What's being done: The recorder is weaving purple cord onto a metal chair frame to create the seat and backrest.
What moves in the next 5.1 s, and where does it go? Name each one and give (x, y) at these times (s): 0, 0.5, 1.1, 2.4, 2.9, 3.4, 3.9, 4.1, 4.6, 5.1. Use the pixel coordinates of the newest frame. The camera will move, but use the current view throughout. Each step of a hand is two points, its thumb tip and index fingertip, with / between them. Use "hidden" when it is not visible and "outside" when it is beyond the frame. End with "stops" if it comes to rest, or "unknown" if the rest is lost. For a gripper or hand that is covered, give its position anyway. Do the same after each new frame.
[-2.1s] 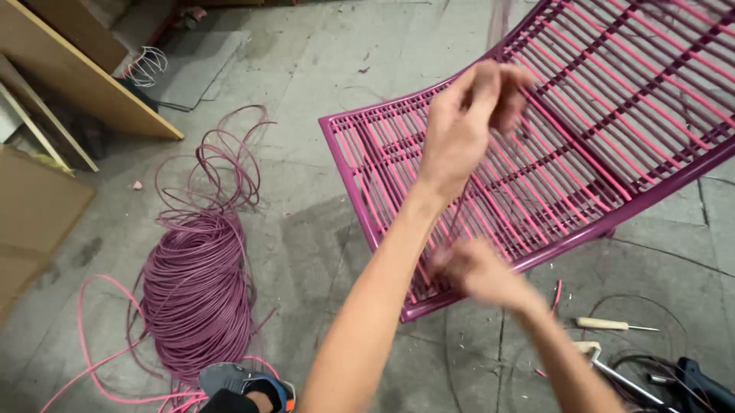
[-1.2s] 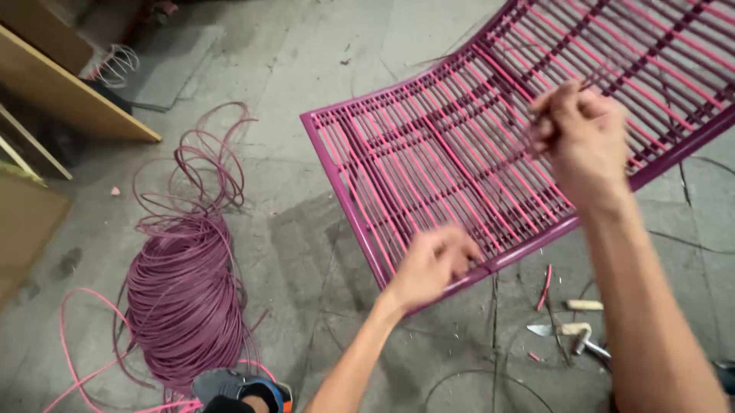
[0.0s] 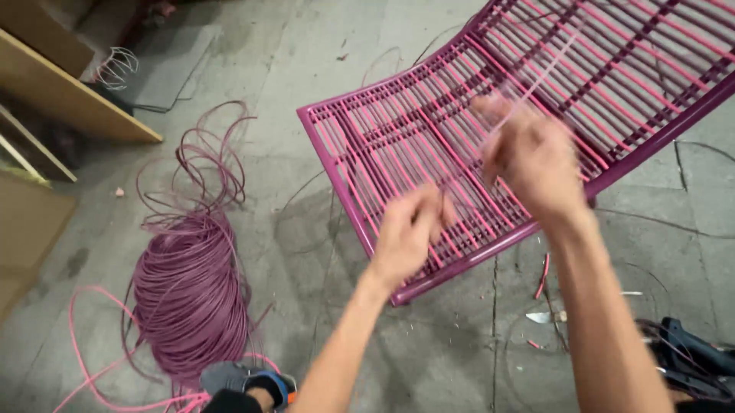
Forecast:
purple weaving cord strand: (477, 158) (495, 181) (441, 234) (399, 265) (441, 214) (422, 214) (416, 265) (415, 294) (409, 294) (385, 251)
left hand: (442, 204)/(451, 218) (445, 239)/(456, 249) (426, 255)/(430, 248) (412, 301)/(410, 276) (410, 294)/(409, 278) (419, 299)/(415, 281) (413, 290)/(413, 278) (419, 303)/(414, 282) stops
right hand: (495, 138)/(473, 152) (541, 108)/(514, 133) (442, 210)/(439, 223) (401, 268)/(386, 292) (436, 216)/(427, 235) (408, 223)/(404, 227) (426, 270)/(425, 250) (432, 320)/(431, 325) (406, 311)/(402, 297) (409, 309)/(398, 293)

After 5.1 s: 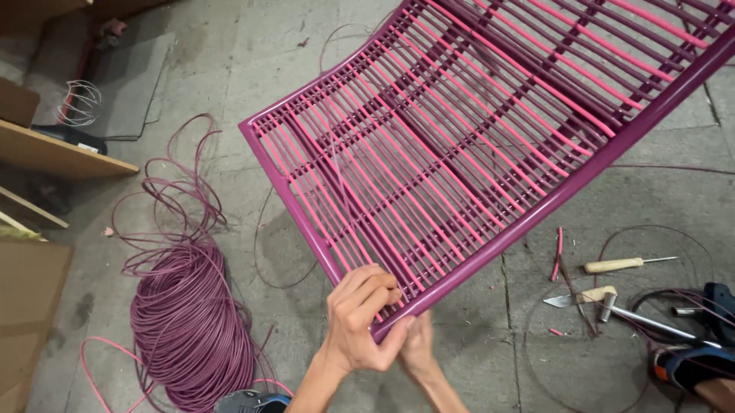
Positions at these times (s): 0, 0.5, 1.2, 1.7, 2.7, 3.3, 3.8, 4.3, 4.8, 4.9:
purple weaving cord strand: (365, 255) (391, 289) (416, 306) (432, 345) (420, 319) (415, 310) (423, 311) (426, 312) (429, 312) (431, 306)
left hand: (407, 324)/(392, 303) (404, 317)/(392, 294) (380, 303)/(354, 283) (398, 285)/(396, 278) (398, 289)/(398, 283) (398, 285)/(397, 277) stops
right hand: (407, 310)/(393, 292) (429, 306)/(418, 298) (425, 308)/(415, 299) (455, 373)/(456, 374) (411, 313)/(411, 296) (415, 308)/(420, 283) (419, 309)/(424, 286) (418, 305)/(420, 290) (427, 314)/(440, 304) (437, 306)/(444, 301)

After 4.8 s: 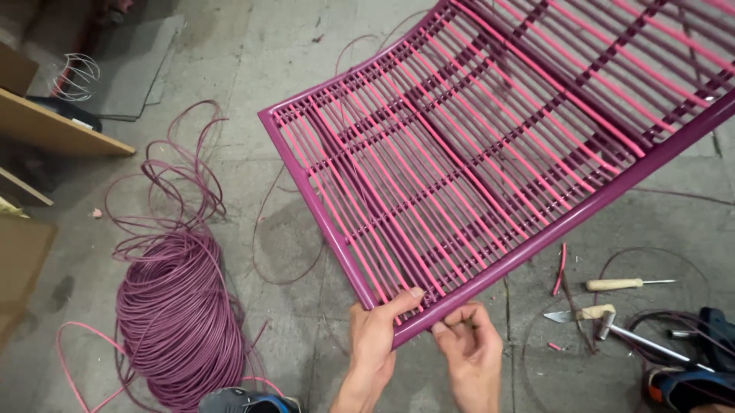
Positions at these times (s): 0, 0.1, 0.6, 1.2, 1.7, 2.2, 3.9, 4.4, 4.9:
purple weaving cord strand: (439, 326) (444, 321) (446, 288) (403, 271) (394, 261) (415, 285) hidden hidden (455, 292)
left hand: (414, 294)/(412, 287) (415, 293)/(413, 285) (413, 292)/(411, 284) (410, 288)/(410, 279) (410, 284)/(410, 284) (417, 291)/(401, 279) outside outside (441, 305)/(446, 308)
right hand: (437, 328)/(451, 319) (450, 321)/(458, 317) (467, 288)/(458, 288) (406, 282)/(409, 299) (395, 283)/(401, 303) (426, 256)/(422, 275) unknown

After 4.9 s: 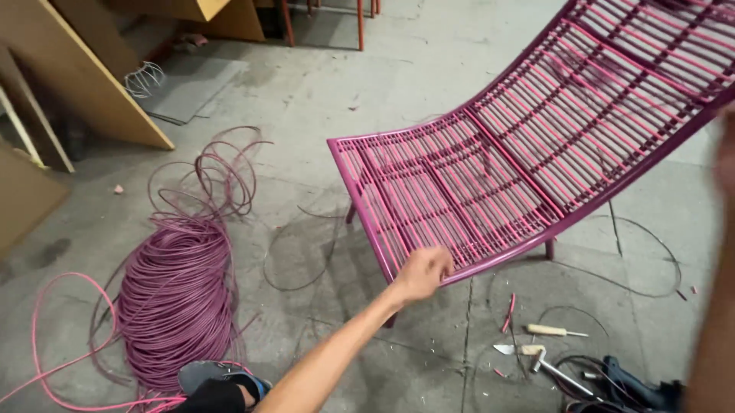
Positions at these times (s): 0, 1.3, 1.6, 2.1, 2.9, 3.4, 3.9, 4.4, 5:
purple weaving cord strand: (459, 259) (469, 246) (437, 241) (461, 184) (497, 233) (451, 239) (458, 233) (465, 198) (465, 225)
left hand: (453, 259)/(453, 267) (446, 255)/(457, 262) (456, 150)/(472, 177) (461, 188)/(468, 214) (474, 170)/(492, 164) (485, 129)/(511, 149) (488, 166)/(491, 193) (466, 197)/(474, 224) (443, 255)/(448, 268)
right hand: (675, 148)/(659, 159) (490, 207)/(478, 230) (428, 288)/(427, 285) (462, 261)/(460, 263) (474, 247)/(468, 254) (436, 282)/(433, 279) (445, 272)/(444, 270) (476, 250)/(472, 246) (502, 217)/(481, 221)

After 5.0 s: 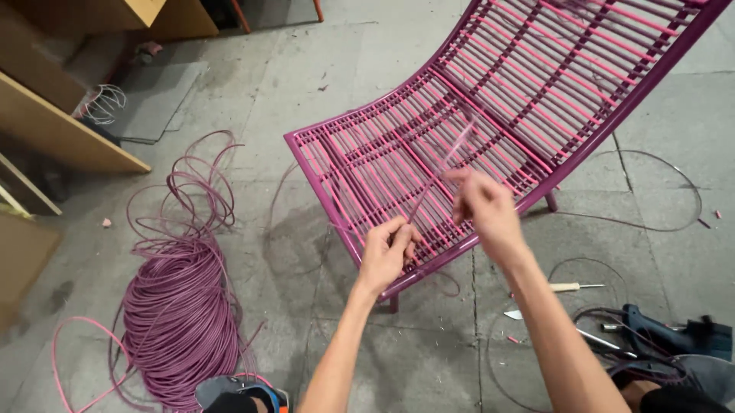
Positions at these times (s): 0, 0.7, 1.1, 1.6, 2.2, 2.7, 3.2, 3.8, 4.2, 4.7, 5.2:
purple weaving cord strand: (427, 193) (356, 180) (422, 128) (458, 173) (429, 181) (380, 162) (413, 253) (406, 252) (418, 230) (420, 204) (422, 198)
left hand: (410, 228)/(418, 241) (375, 201)/(389, 215) (417, 130)/(432, 147) (425, 232)/(436, 242) (400, 193)/(418, 190) outside/(364, 28) (402, 274)/(405, 254) (406, 274)/(405, 262) (412, 277)/(401, 249) (413, 288)/(410, 261) (410, 280)/(408, 260)
right hand: (463, 178)/(444, 186) (359, 151)/(349, 128) (410, 254)/(403, 261) (531, 65)/(499, 104) (470, 55)/(447, 98) (399, 242)/(393, 256) (437, 234)/(433, 251) (418, 243)/(419, 263) (426, 212)/(424, 235) (426, 205)/(419, 224) (411, 205)/(404, 210)

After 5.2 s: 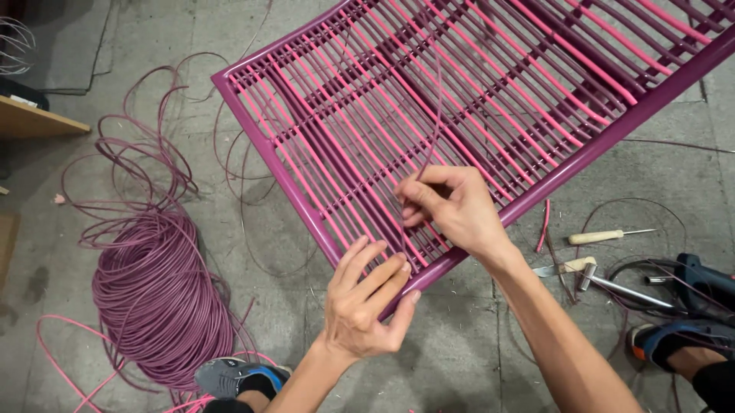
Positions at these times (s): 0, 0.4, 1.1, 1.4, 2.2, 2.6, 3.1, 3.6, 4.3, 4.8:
purple weaving cord strand: (420, 174) (399, 193) (398, 215) (380, 215) (377, 238) (393, 249) (398, 273) (414, 290) (402, 277) (417, 292)
left hand: (411, 295)/(406, 269) (412, 292)/(405, 270) (416, 301)/(409, 269) (414, 296)/(405, 269) (415, 296)/(403, 274) (418, 293)/(404, 268) (415, 291)/(407, 260) (353, 353)/(354, 339) (397, 302)/(393, 296) (395, 277)/(376, 260)
right hand: (405, 186)/(396, 193) (388, 212)/(387, 221) (398, 231)/(399, 217) (433, 299)/(427, 291) (420, 249)/(401, 246) (412, 260)/(397, 252) (430, 258)/(421, 246) (433, 254)/(423, 249) (416, 250)/(409, 247) (422, 284)/(418, 275)

